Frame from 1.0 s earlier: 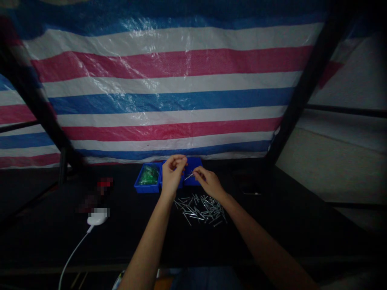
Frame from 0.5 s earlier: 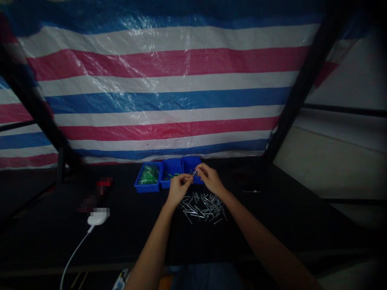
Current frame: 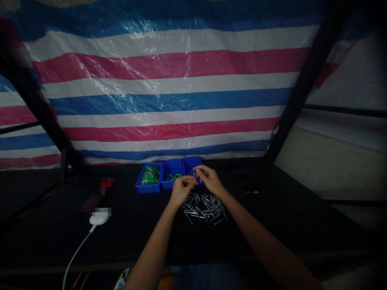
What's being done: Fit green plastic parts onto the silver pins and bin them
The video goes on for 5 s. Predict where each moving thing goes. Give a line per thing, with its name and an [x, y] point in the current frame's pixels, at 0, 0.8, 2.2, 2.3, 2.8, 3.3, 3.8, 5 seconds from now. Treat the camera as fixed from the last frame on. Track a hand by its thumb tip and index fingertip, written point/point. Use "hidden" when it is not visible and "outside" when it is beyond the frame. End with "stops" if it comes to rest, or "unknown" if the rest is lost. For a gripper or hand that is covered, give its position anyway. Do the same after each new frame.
silver metal pin: [195, 174] [192, 173] [193, 175] [194, 175] [194, 174] [195, 175] [202, 170] [195, 172]
left hand: [197, 181]/[197, 181] [189, 175]/[189, 175] [193, 176]/[196, 178] [195, 178]/[195, 178] [199, 182]/[195, 179] [196, 184]/[196, 181] [197, 185]/[198, 185] [200, 190]/[201, 190]
right hand: [197, 171]/[193, 171] [196, 174]/[197, 174] [195, 175]/[194, 174] [195, 175]/[194, 174] [197, 172]/[194, 171] [197, 175]/[195, 172] [203, 168]/[202, 168] [197, 172]/[196, 172]

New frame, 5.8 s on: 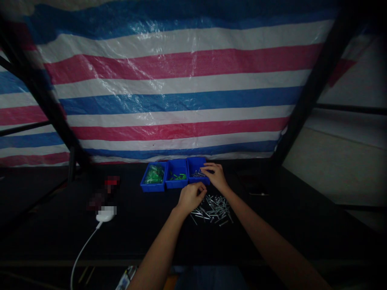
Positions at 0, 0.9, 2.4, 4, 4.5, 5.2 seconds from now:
silver metal pin: hidden hidden hidden [209, 196] [209, 193] [208, 168]
right hand: [203, 169]/[201, 169] [202, 173]/[201, 173] [215, 202]/[210, 196] [211, 203]/[208, 195] [210, 197]/[210, 193] [209, 170]/[209, 167]

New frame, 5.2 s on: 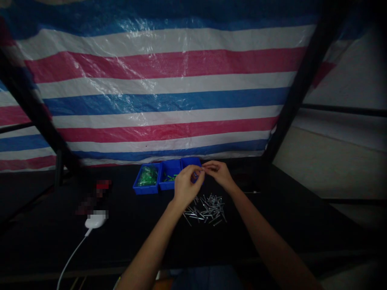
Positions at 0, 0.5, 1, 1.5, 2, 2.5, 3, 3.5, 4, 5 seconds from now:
silver metal pin: [201, 169] [199, 175] [194, 173] [191, 174] [193, 174] [196, 174] [197, 174] [197, 173] [195, 172] [193, 174]
left hand: [206, 175]/[207, 173] [199, 183]/[200, 184] [192, 176]/[191, 177] [189, 175]/[188, 175] [191, 175]/[191, 175] [198, 181]/[198, 183] [199, 182]/[198, 184] [198, 183]/[197, 186] [200, 192]/[201, 193] [200, 193]/[202, 194]
right hand: [203, 170]/[203, 168] [199, 172]/[200, 169] [199, 173]/[198, 172] [197, 176]/[196, 176] [196, 177]/[196, 177] [200, 171]/[197, 169] [199, 171]/[197, 169] [199, 172]/[199, 172] [197, 169]/[197, 169] [195, 174]/[194, 174]

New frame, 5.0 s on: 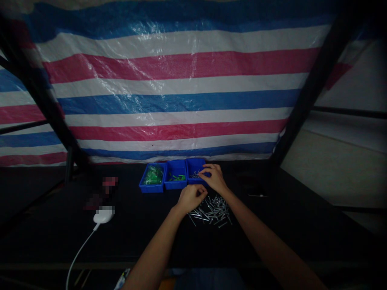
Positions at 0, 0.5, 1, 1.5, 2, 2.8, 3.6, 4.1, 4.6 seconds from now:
silver metal pin: hidden hidden hidden hidden hidden [190, 200] [192, 191] [203, 173] [201, 172]
left hand: [206, 193]/[207, 195] [206, 194]/[207, 194] [203, 187]/[203, 188] [198, 176]/[197, 179] [196, 175]/[196, 179] [191, 172]/[194, 175] [191, 172]/[194, 175] [202, 179]/[202, 180] [201, 179]/[202, 180]
right hand: [200, 174]/[200, 174] [201, 171]/[201, 173] [210, 175]/[208, 177] [203, 201]/[198, 194] [200, 202]/[196, 195] [195, 204]/[192, 202] [194, 193]/[195, 194] [204, 172]/[205, 173] [201, 173]/[201, 174]

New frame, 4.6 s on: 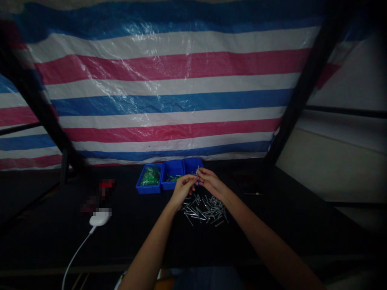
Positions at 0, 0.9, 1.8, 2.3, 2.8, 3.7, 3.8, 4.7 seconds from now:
left hand: [197, 179]/[198, 179] [190, 174]/[191, 175] [194, 176]/[194, 176] [203, 183]/[203, 184] [202, 183]/[201, 184] [197, 178]/[197, 177] [197, 178]/[197, 177] [197, 180]/[198, 180]
right hand: [198, 173]/[198, 174] [200, 172]/[198, 174] [200, 175]/[198, 177] [202, 171]/[198, 169] [203, 171]/[199, 170] [201, 175]/[199, 174] [200, 176]/[198, 175] [206, 168]/[205, 167]

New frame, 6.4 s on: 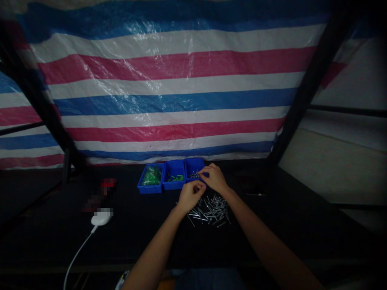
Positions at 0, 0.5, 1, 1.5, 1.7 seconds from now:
left hand: [205, 187]/[206, 189] [205, 187]/[206, 188] [198, 180]/[198, 180] stops
right hand: [201, 174]/[198, 175] [205, 171]/[200, 168] [214, 191]/[210, 190] [211, 203]/[205, 198] [210, 205]/[203, 198]

